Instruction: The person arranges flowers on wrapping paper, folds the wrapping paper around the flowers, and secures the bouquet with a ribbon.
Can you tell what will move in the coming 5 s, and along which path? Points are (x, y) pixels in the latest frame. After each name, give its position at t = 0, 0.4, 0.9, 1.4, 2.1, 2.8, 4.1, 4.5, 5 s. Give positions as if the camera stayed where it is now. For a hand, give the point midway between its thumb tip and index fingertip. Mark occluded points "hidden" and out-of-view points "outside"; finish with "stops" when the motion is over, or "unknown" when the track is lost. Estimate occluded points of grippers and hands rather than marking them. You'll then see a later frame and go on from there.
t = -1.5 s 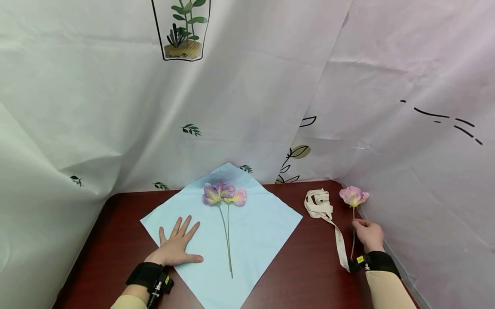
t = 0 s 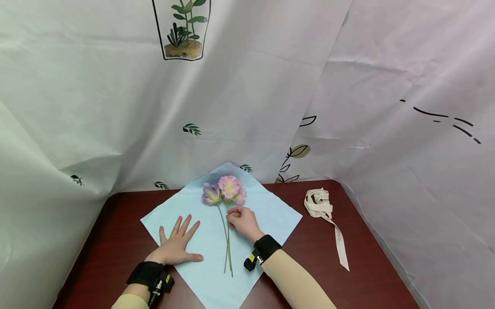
left hand: (200, 241) (200, 241) (199, 241) (199, 241) (198, 240) (204, 285) (199, 262) stops
right hand: (227, 217) (227, 215) (225, 218) (225, 220) (249, 255) (258, 272) (260, 274) (262, 272) (264, 271)

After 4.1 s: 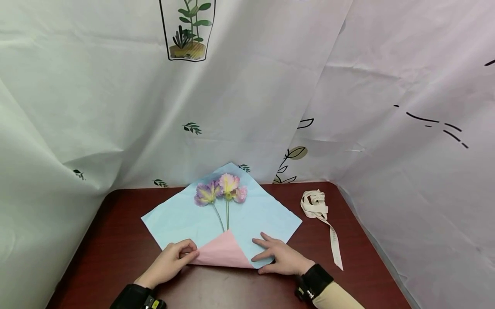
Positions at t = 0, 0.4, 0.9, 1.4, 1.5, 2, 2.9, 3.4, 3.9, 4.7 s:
left hand: (197, 258) (198, 257) (198, 256) (198, 253) (198, 253) (199, 249) (200, 247) (199, 241) (196, 243) (195, 243)
right hand: (257, 271) (259, 269) (261, 268) (262, 267) (261, 267) (252, 264) (245, 261) (248, 254) (250, 252) (253, 250)

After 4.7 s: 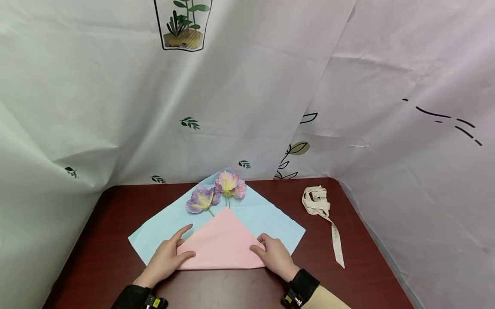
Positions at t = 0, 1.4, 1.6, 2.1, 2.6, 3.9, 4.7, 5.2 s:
left hand: (193, 242) (221, 233) (223, 228) (222, 226) (222, 255) (204, 259) (169, 257) (169, 258)

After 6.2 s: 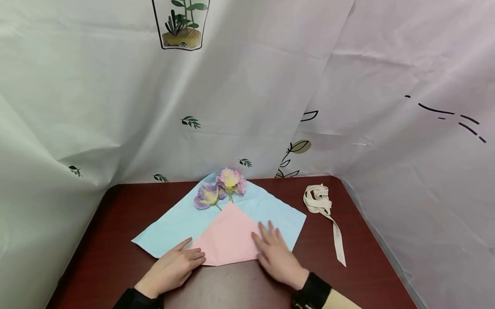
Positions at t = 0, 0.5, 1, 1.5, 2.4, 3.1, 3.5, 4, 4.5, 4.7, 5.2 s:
blue and pink wrapping paper: (223, 224) (224, 225) (233, 225) (238, 224) (241, 223) stops
left hand: (201, 268) (184, 264) (199, 243) (220, 231) (225, 232) (223, 244) stops
right hand: (256, 248) (230, 274) unknown

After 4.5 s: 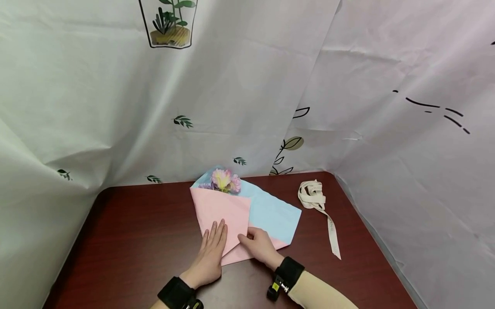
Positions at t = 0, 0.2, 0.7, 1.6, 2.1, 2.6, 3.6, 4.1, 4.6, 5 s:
left hand: (221, 247) (220, 246) (222, 244) (209, 216) (210, 209) (211, 211) (226, 246) (225, 247) (217, 222) (208, 214)
right hand: (239, 240) (240, 238) (246, 243) (244, 242) (246, 243) (246, 243) (243, 238) (233, 236) (225, 250) (224, 251)

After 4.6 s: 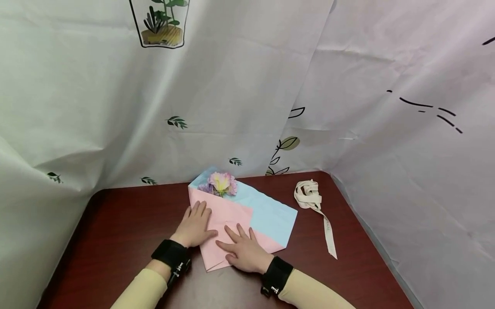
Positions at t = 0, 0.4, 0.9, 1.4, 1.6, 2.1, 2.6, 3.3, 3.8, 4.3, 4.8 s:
left hand: (212, 223) (204, 216) (207, 225) (216, 251) (215, 252) (206, 236) (194, 219) (199, 211) (199, 204) (205, 225) (214, 255)

